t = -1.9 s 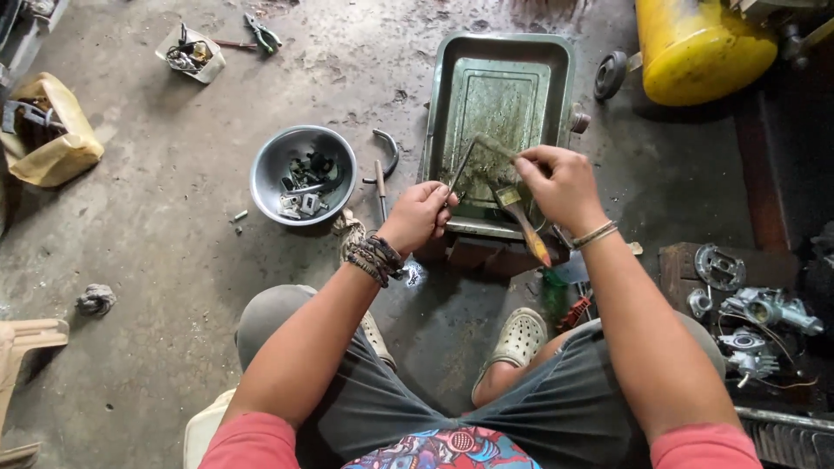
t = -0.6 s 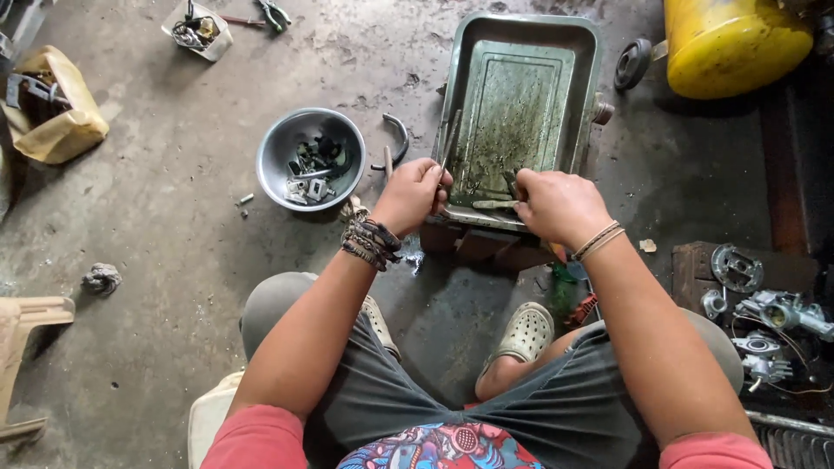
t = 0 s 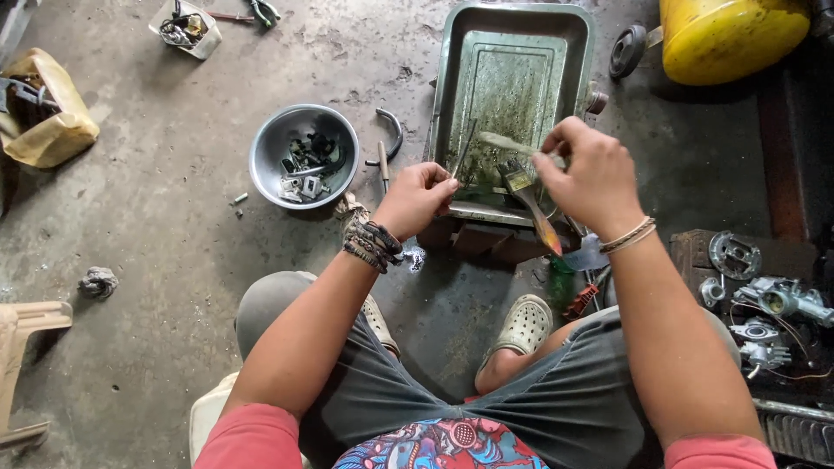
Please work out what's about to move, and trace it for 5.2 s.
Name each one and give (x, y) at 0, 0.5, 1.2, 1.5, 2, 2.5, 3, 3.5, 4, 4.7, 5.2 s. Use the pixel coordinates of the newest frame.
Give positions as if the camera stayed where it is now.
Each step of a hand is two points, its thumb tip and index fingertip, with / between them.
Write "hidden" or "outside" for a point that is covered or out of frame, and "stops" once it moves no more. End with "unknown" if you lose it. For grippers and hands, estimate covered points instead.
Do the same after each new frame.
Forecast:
long thin metal bolt: (461, 152) (464, 158) (463, 168) (445, 162) (450, 155) (461, 166) (466, 161) (464, 164) (456, 159) (464, 165) (459, 166)
pale green toothbrush: (524, 149) (499, 166) (518, 147) (527, 177) (525, 193) (524, 149) (505, 159) (528, 137) (534, 192) (510, 163) (507, 162)
left hand: (454, 182)/(454, 189) (455, 184)/(456, 191) (456, 182)/(463, 188) (440, 178)/(452, 187) (441, 176)/(453, 182) (453, 181)/(464, 187) (455, 181)/(464, 187) (454, 183)/(462, 189) (461, 180)/(464, 197) stops
right hand: (533, 162)/(544, 154) (507, 174)/(514, 165) (523, 157)/(531, 152) (542, 184)/(553, 179) (531, 198)/(536, 189) (528, 160)/(533, 151) (505, 167)/(510, 159) (526, 147)/(533, 140) (533, 192)/(539, 191) (506, 175)/(514, 169) (504, 173)/(507, 168)

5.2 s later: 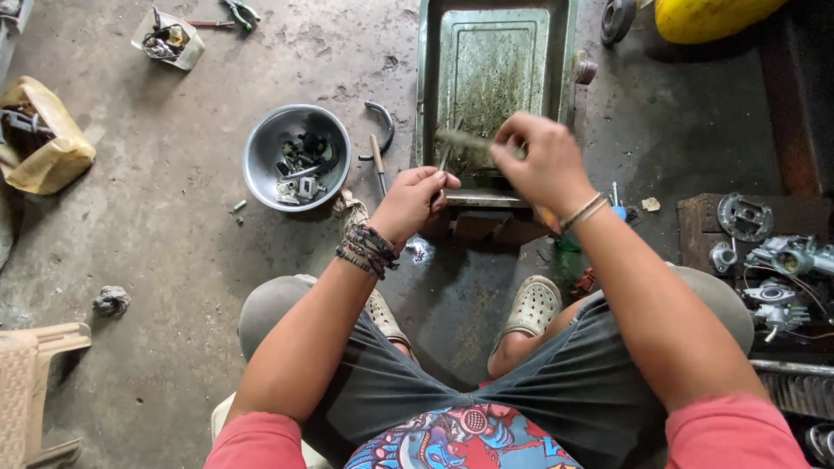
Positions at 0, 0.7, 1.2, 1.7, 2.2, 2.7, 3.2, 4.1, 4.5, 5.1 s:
pale green toothbrush: (482, 145) (512, 170) stops
small dark wire brush: hidden hidden hidden (533, 168) (497, 174) (491, 138) (504, 121) (482, 138) (525, 104) (527, 98)
left hand: (443, 174)/(457, 183) (455, 169)/(467, 183) (427, 166)/(426, 176) (418, 170)/(417, 176) (424, 176)/(421, 182) (429, 174)/(431, 179) (429, 173)/(424, 192) (427, 169)/(431, 189) (429, 165)/(443, 185) (431, 165)/(443, 188)
right hand: (495, 155)/(498, 149) (592, 151)/(587, 150) (581, 183)/(591, 193) (537, 178)/(537, 168) (504, 178)/(506, 174) (503, 138)/(496, 136) (518, 121)/(506, 119) (494, 137)/(484, 134) (547, 102)/(531, 102) (549, 95)/(535, 97)

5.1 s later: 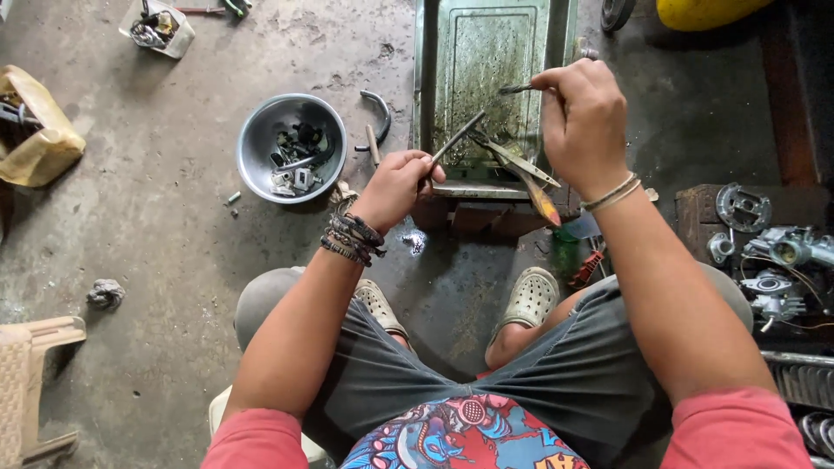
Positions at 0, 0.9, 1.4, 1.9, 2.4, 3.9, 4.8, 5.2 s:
small dark wire brush: (528, 87) (484, 125) (504, 111) (534, 98) (480, 124) (488, 116) (483, 122) (477, 129)
right hand: (550, 85)/(536, 86) (505, 116)/(485, 123) (525, 105)/(506, 112) (554, 95)/(536, 94) (493, 122)/(484, 125) (508, 115)/(488, 120) (502, 126)/(485, 125) (504, 129)/(482, 128)

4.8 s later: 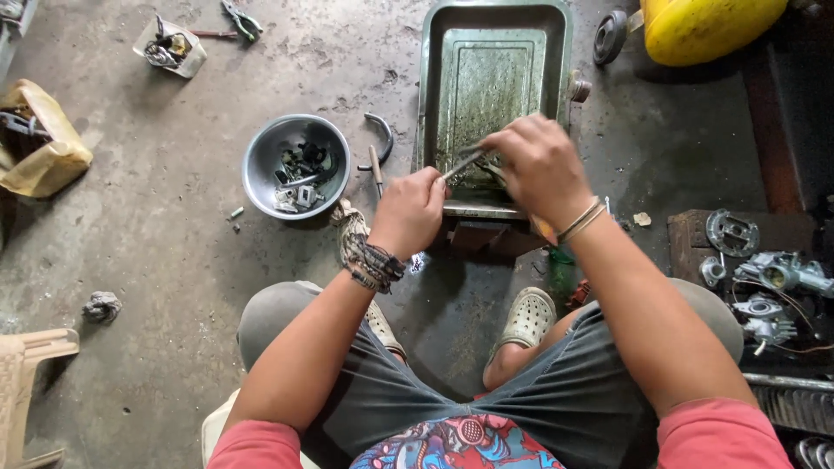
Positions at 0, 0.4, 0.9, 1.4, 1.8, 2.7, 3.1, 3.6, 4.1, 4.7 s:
long thin metal bolt: (459, 167) (455, 151) (457, 150) (453, 149) (455, 150) (455, 154) (465, 157) (455, 159) stops
small dark wire brush: (483, 146) (477, 152) (509, 127) (526, 109) (512, 120) (499, 129) (501, 132) (502, 127) (474, 156) (499, 156)
left hand: (444, 183)/(447, 199) (436, 175)/(439, 190) (431, 173)/(434, 191) (427, 172)/(430, 190) (431, 174)/(435, 188) (431, 173)/(438, 189) (437, 170)/(454, 191) (431, 169)/(447, 194) (435, 169)/(448, 192) (443, 179)/(450, 181)
right hand: (501, 150)/(485, 149) (503, 153)/(482, 152) (527, 129)/(507, 128) (546, 107)/(532, 108) (532, 121)/(514, 122) (524, 128)/(505, 128) (523, 133)/(501, 132) (528, 132)/(506, 130) (498, 154)/(477, 155) (522, 156)/(505, 157)

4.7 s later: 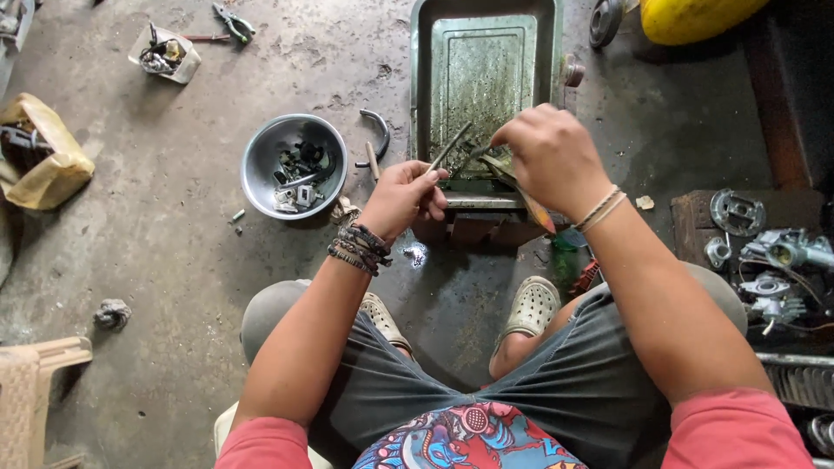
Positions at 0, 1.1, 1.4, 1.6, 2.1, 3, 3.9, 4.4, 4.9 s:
small dark wire brush: (491, 146) (468, 150) (470, 150) (506, 119) (473, 142) (492, 119) (487, 126) (476, 133) (494, 114)
left hand: (437, 172)/(445, 174) (436, 180)/(442, 204) (433, 174)/(433, 204) (431, 173)/(430, 202) (435, 176)/(434, 204) (429, 168)/(434, 194) stops
right hand: (514, 145)/(497, 146) (497, 148)/(472, 150) (497, 146)/(472, 150) (528, 115)/(508, 117) (492, 140)/(477, 142) (515, 116)/(496, 117) (509, 132)/(487, 130) (494, 135)/(474, 136) (518, 117)/(499, 113)

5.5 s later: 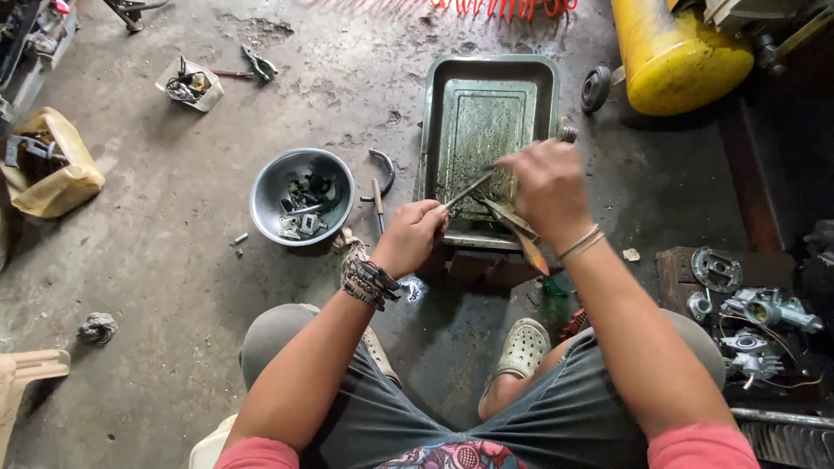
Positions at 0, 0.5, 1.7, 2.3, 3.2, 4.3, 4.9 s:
long thin metal bolt: (465, 191) (457, 187) (449, 183) (460, 194) (452, 185) stops
small dark wire brush: (502, 163) (518, 151) (492, 170) (506, 157) (486, 175) (486, 174) (515, 155)
right hand: (519, 165)/(501, 166) (538, 158)/(519, 152) (519, 176)/(493, 173) (528, 165)/(506, 158) (509, 180)/(485, 179) (515, 180)/(486, 175) (537, 163)/(517, 156)

